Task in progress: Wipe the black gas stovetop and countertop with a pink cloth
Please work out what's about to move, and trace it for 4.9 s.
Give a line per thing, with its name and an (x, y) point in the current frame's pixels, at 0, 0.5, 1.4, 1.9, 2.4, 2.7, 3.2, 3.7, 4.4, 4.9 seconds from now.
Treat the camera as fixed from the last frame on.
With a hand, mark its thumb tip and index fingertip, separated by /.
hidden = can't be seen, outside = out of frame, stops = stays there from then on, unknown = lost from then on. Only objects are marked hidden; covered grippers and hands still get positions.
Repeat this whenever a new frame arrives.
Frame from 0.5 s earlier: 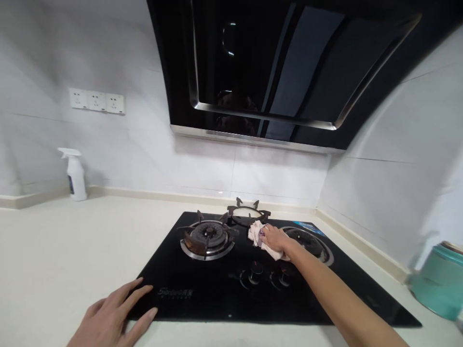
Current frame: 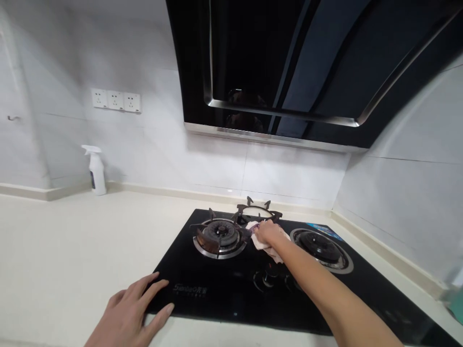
pink cloth with purple patch: (265, 240) (267, 243) (272, 250) (288, 262) (283, 273) (289, 256) (354, 304) (319, 328) (188, 283) (207, 334)
left hand: (167, 306)/(167, 283) (168, 303)/(168, 282) (167, 301)/(168, 282) (168, 300)/(168, 281) (168, 302)/(167, 283) (169, 301)/(167, 282) (168, 302)/(168, 279) (169, 303)/(169, 283) (146, 281)/(155, 265) (154, 280)/(156, 276)

